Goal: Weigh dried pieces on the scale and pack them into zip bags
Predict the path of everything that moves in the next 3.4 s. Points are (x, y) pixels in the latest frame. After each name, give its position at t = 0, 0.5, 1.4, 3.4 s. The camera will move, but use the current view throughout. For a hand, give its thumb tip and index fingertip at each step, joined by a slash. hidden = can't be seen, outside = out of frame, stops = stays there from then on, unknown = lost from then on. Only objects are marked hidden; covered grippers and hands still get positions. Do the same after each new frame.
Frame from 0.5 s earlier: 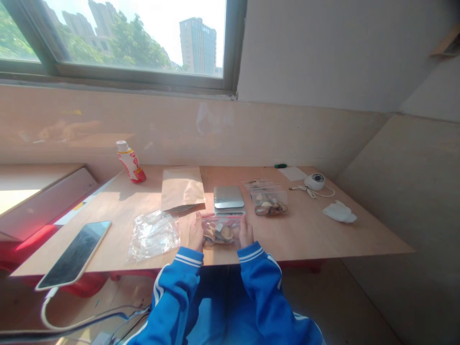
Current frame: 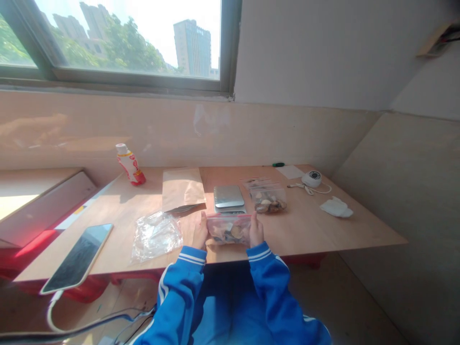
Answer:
clear zip bag of dried pieces with red seal: (229, 229) (245, 219) (269, 204) (269, 204)
left hand: (203, 210)/(218, 215) (207, 212)/(219, 218) (190, 212)/(190, 201) (182, 205)/(184, 201)

